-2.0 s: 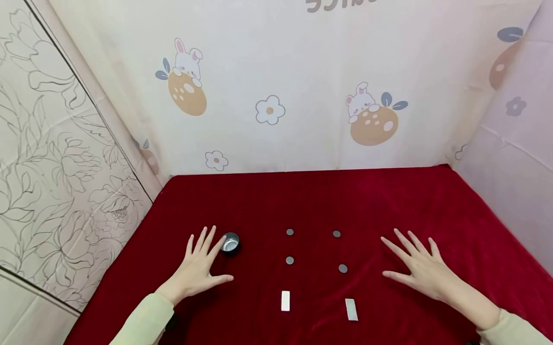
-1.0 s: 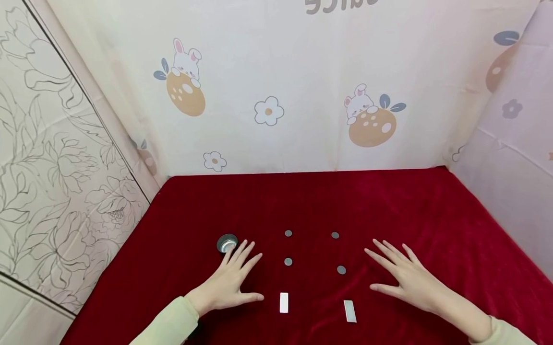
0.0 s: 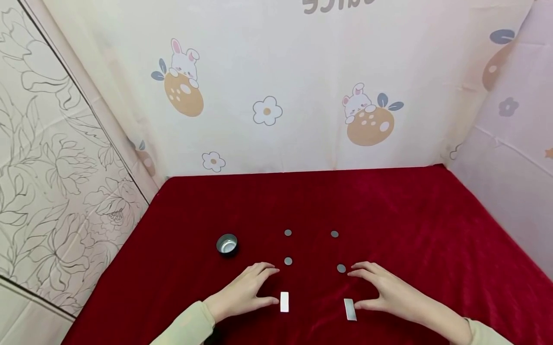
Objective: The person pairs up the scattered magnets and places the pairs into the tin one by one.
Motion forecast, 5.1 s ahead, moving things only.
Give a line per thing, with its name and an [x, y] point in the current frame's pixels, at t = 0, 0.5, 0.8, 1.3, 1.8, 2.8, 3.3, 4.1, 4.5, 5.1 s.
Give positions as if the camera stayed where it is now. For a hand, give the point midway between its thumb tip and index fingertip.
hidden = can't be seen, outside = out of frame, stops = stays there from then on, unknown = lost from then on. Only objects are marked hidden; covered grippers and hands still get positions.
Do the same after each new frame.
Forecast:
silver rectangular magnet: [284, 302] [284, 302] [284, 302] [284, 301] [286, 301] [300, 302] [302, 302] [304, 306] [301, 305] [295, 284]
silver rectangular magnet: [350, 310] [350, 310] [350, 310] [349, 309] [348, 307] [324, 304] [316, 303] [313, 304] [309, 301] [304, 282]
left hand: [286, 287] [292, 296] [295, 302] [296, 305] [297, 305] [310, 307] [312, 307] [312, 304] [300, 291] [272, 262]
right hand: [360, 293] [356, 308] [356, 314] [358, 313] [357, 311] [333, 308] [326, 309] [319, 303] [313, 298] [310, 279]

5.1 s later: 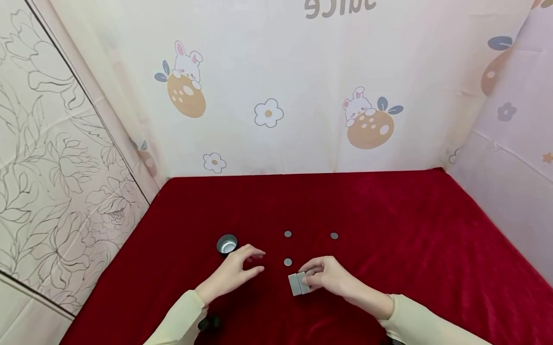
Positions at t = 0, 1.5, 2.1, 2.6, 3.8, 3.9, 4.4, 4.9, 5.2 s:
silver rectangular magnet: [295, 285] [262, 256] [249, 249] [242, 248] [233, 251] stops
silver rectangular magnet: [303, 283] [270, 255] [256, 248] [249, 247] [239, 249] stops
left hand: [272, 263] [235, 244] [235, 247] [239, 250] [241, 252] [241, 252] [241, 252] [241, 250] [246, 246]
right hand: [309, 279] [278, 252] [264, 245] [256, 245] [246, 246] [244, 246] [243, 248] [253, 253] [261, 259]

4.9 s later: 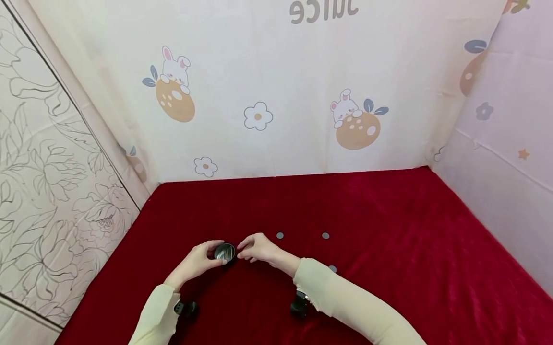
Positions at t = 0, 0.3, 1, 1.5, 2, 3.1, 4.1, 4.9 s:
gray round magnet: hidden hidden [280, 263] [280, 263] [280, 263] [282, 263] [291, 266] [299, 267]
gray round magnet: [333, 268] [333, 268] [333, 268] [333, 268] hidden [331, 269] [317, 266] [311, 267]
left hand: [233, 252] [238, 248] [267, 250] [283, 256] [288, 266] [291, 267] [300, 270] [308, 271]
right hand: [245, 255] [253, 260] [287, 257] [313, 258] [331, 269] [338, 272] [325, 269] [318, 269]

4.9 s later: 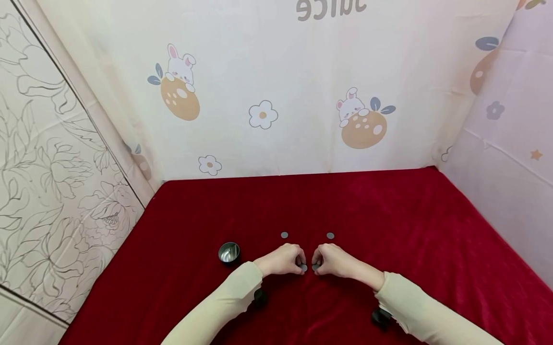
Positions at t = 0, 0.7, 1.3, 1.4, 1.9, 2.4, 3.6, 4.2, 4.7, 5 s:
gray round magnet: [303, 267] [305, 267] [304, 268] [304, 268] [305, 268] [304, 270] [274, 255] [257, 249] [246, 248] [239, 248]
left hand: [313, 271] [315, 270] [300, 261] [296, 260] [275, 255] [255, 252] [235, 251] stops
right hand: [323, 270] [320, 271] [316, 270] [315, 270] [311, 272] [313, 272] [283, 258] [264, 252] [252, 251] [246, 251]

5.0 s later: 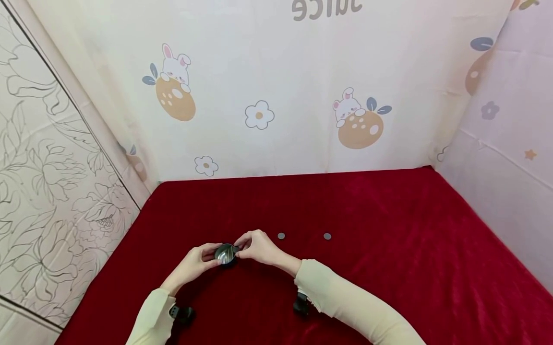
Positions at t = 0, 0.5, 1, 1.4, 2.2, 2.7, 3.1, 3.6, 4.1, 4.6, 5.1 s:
left hand: [230, 255] [230, 254] [229, 254] [231, 253] [253, 240] [274, 237] [285, 236] [291, 236] stops
right hand: [242, 253] [233, 252] [231, 252] [240, 249] [274, 241] [300, 235] [317, 233] [331, 235] [334, 236] stops

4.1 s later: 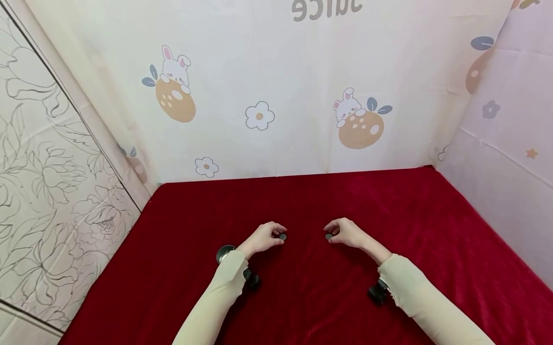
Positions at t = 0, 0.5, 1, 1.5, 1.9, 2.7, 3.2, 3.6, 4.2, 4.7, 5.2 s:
gray round magnet: [283, 237] [282, 236] [284, 236] [289, 238] [292, 238] [297, 240] stops
gray round magnet: [328, 237] [328, 236] [328, 236] [321, 236] [313, 237] [306, 239] [304, 240] [305, 241] hidden hidden hidden
left hand: [293, 237] [294, 238] [294, 238] [300, 240] [303, 241] [308, 243] [309, 244] [304, 242] [291, 242] [276, 241] [258, 243]
right hand: [335, 236] [336, 238] [337, 238] [329, 239] [321, 239] [315, 241] [313, 243] [312, 241] [306, 242] stops

